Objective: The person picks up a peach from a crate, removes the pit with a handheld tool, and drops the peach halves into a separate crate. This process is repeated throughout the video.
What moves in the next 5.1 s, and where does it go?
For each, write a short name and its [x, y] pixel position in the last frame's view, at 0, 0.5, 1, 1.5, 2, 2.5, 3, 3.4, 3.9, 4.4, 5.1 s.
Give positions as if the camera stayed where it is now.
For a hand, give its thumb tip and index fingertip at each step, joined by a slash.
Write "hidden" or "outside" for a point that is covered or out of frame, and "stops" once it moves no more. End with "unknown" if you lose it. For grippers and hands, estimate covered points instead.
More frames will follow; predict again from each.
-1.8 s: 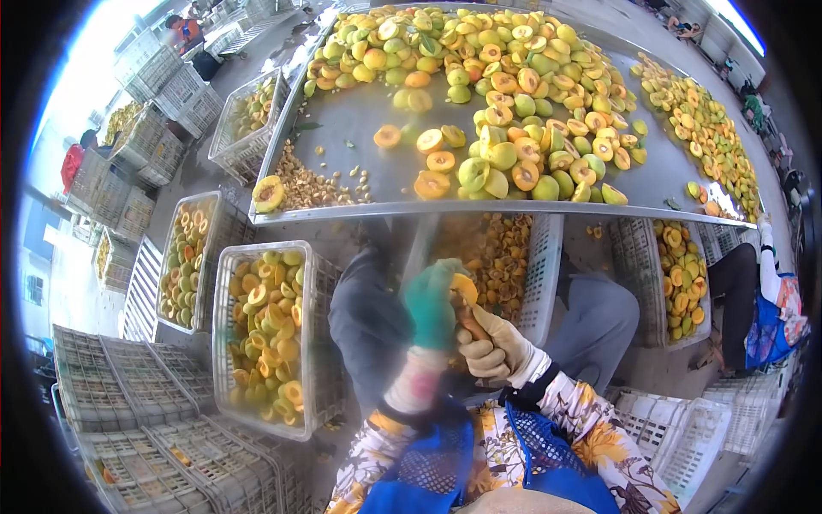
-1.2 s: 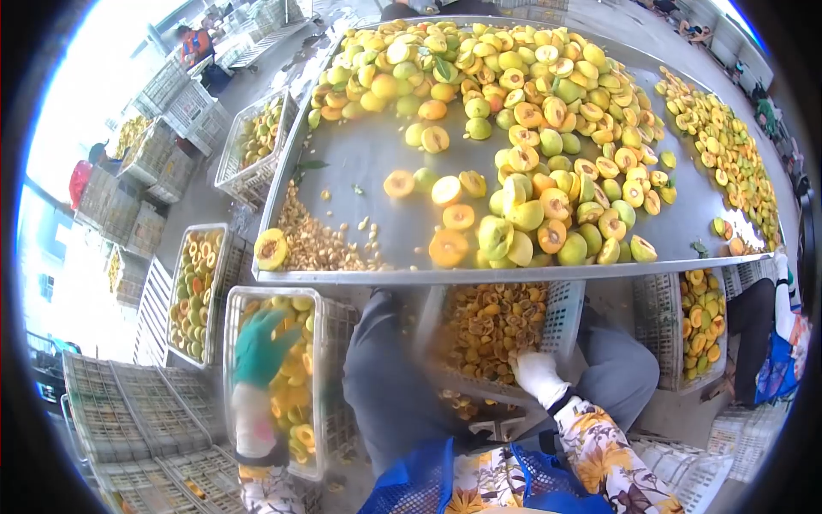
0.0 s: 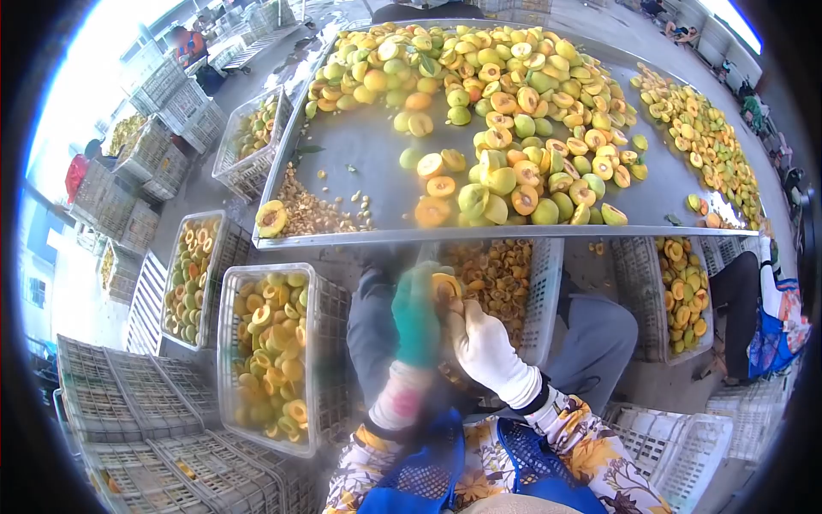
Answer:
small metal pitting tool: [456, 310] [444, 316] [473, 329] [505, 312] [464, 309] [448, 311] hidden hidden hidden hidden [441, 334]
large orange peach half: [432, 212] [432, 212] [432, 212] [442, 200] [446, 292] [439, 292] [437, 284] [429, 294] [411, 283] [432, 299] [446, 310]
left hand: [419, 271]/[438, 266] [434, 278]/[446, 282] [309, 277]/[304, 269] [443, 208]/[433, 191] [426, 275]/[440, 265] [427, 279]/[428, 268] [426, 276]/[429, 266] [418, 284]/[417, 276] [401, 279]/[403, 268] [422, 284]/[426, 284] [439, 292]/[450, 295]
right hand: [450, 315]/[459, 316] [443, 316]/[442, 334] [476, 334]/[475, 331] [501, 308]/[505, 316] [460, 320]/[471, 321] [445, 312]/[450, 324] [443, 309]/[445, 315] [429, 311]/[440, 317] [413, 297]/[426, 311] [426, 301]/[428, 330] [442, 319]/[438, 342]

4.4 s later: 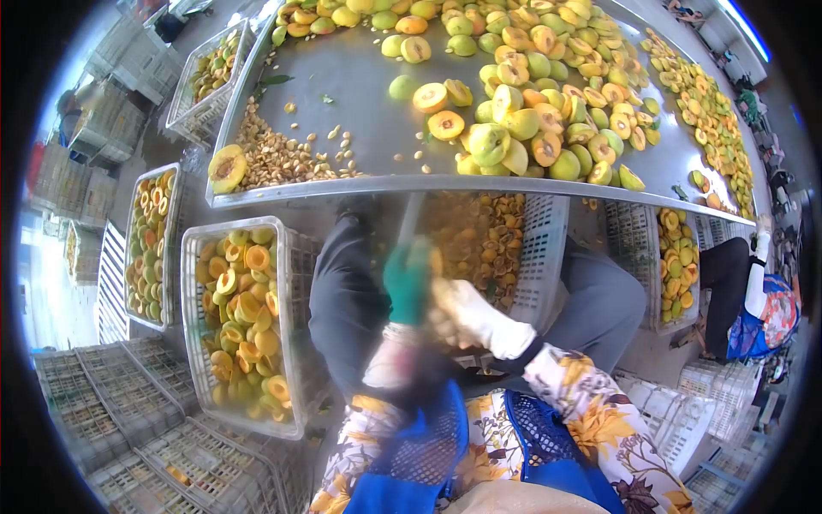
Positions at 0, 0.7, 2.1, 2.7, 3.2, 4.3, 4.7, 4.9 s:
small metal pitting tool: hidden [453, 314] [503, 281] [493, 311] [463, 303] [483, 324] [494, 298] [497, 290]
large orange peach half: [434, 263] [455, 281] hidden hidden hidden hidden hidden hidden
green-skinned peach half: [403, 87] [403, 87] [387, 124] [466, 288] [443, 282] [469, 285] hidden hidden
left hand: [423, 247]/[427, 245] [450, 259]/[461, 262] [381, 104]/[400, 109] [443, 289]/[465, 256] [431, 287]/[445, 267] [453, 266]/[468, 263] [314, 244]/[302, 226] [434, 123]/[427, 99]
right hand: [434, 272]/[435, 306] [454, 294]/[450, 324] [503, 284]/[503, 287] [492, 322]/[495, 321] [462, 324]/[470, 312] [491, 303]/[473, 346] [492, 304]/[499, 302] [497, 292]/[504, 290]

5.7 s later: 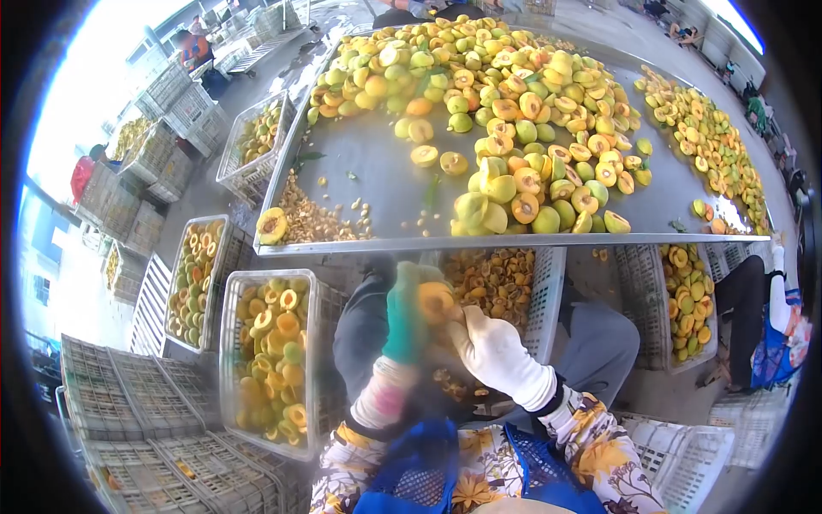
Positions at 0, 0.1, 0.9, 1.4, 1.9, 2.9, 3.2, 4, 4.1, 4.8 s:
small metal pitting tool: [456, 315] [449, 321] [460, 331] [465, 336] [460, 332] [444, 323] [443, 321] [441, 324] [462, 308] hidden
yellow-orange peach half: [435, 302] [433, 307] [453, 320] [296, 302] hidden hidden hidden hidden hidden hidden
yellow-orange peach half: [424, 155] [424, 155] [424, 155] [424, 155] [426, 152] [434, 304] [432, 304] [373, 276] [301, 278] hidden
left hand: [405, 265]/[434, 276] [416, 278]/[430, 283] [450, 297]/[463, 310] [298, 290]/[298, 285] [436, 151]/[421, 142] [409, 271]/[431, 279] [422, 270]/[439, 283] [356, 265]/[364, 263] [298, 263]/[302, 264] [437, 105]/[422, 90]
right hand: [454, 326]/[466, 325] [447, 331]/[459, 330] [454, 334]/[459, 362] [473, 335]/[477, 335] [489, 327]/[497, 327] [443, 337]/[449, 335] [442, 326]/[443, 340] [458, 314]/[441, 346] [464, 314]/[457, 332] [481, 308]/[486, 305]

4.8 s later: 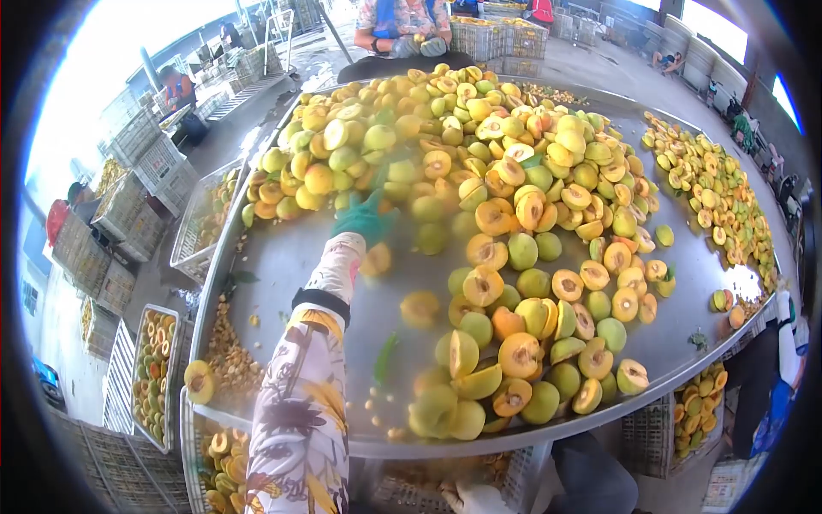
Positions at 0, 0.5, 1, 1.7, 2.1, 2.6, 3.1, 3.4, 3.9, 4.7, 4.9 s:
yellow-green peach half: [420, 308] [373, 423] [356, 431] [356, 431] [356, 431] [356, 431] [356, 431] [327, 415] outside outside outside
orange peach half: [375, 260] [405, 357] [379, 390] outside outside outside [226, 503] hidden hidden hidden hidden
green-skinned peach half: [348, 254] [348, 254] [348, 254] [348, 254] [348, 254] [348, 254] [348, 254] [334, 343] [325, 499] hidden hidden
left hand: [395, 215]/[377, 189] [401, 392]/[405, 369] [373, 404]/[376, 362] outside outside outside [228, 505]/[215, 491] [329, 420]/[330, 400] outside/[266, 504] outside outside
right hand: [446, 497]/[454, 488] outside outside outside outside outside outside outside outside outside outside

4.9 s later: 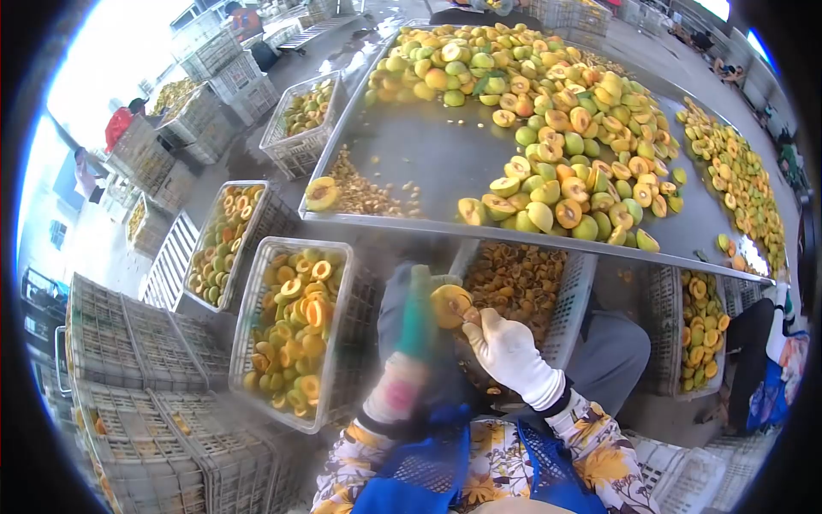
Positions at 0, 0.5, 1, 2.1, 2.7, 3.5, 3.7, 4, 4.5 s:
small metal pitting tool: [471, 315] [474, 327] [470, 325] [503, 341] [487, 328] [503, 315] [508, 320] [549, 308] [526, 333]
yellow peach half: [471, 211] [471, 211] [471, 211] [471, 211] [471, 211] [471, 211] [478, 213] [435, 211] [493, 313]
left hand: [419, 265]/[452, 279] [460, 275]/[466, 296] [464, 283]/[472, 287] [314, 311]/[296, 314] [297, 287]/[293, 271] [413, 212]/[416, 193] [474, 211]/[476, 193] [439, 196]/[450, 191] [479, 290]/[505, 290]
right hand: [467, 326]/[484, 330] [475, 335]/[484, 334] [468, 327]/[473, 338] [500, 340]/[513, 344] [482, 327]/[493, 334] [501, 318]/[509, 323] [505, 324]/[514, 326] [546, 318]/[539, 327] [528, 346]/[531, 346]

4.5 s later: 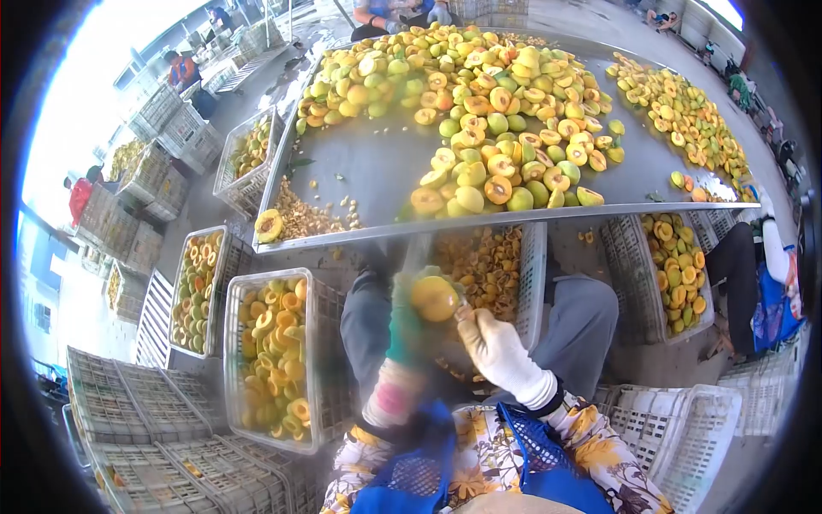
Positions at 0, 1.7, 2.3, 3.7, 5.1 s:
small metal pitting tool: [462, 308] hidden [487, 303] hidden [489, 306]
yellow peach half: [428, 200] [428, 200] [429, 193] [428, 309] hidden
left hand: [405, 278]/[432, 273] [311, 307]/[304, 301] [433, 196]/[418, 185] [422, 285]/[431, 289] [444, 174]/[432, 170]
right hand: [466, 320]/[472, 320] [459, 331]/[462, 327] [485, 306]/[490, 307] [436, 320]/[444, 348] [487, 310]/[495, 309]

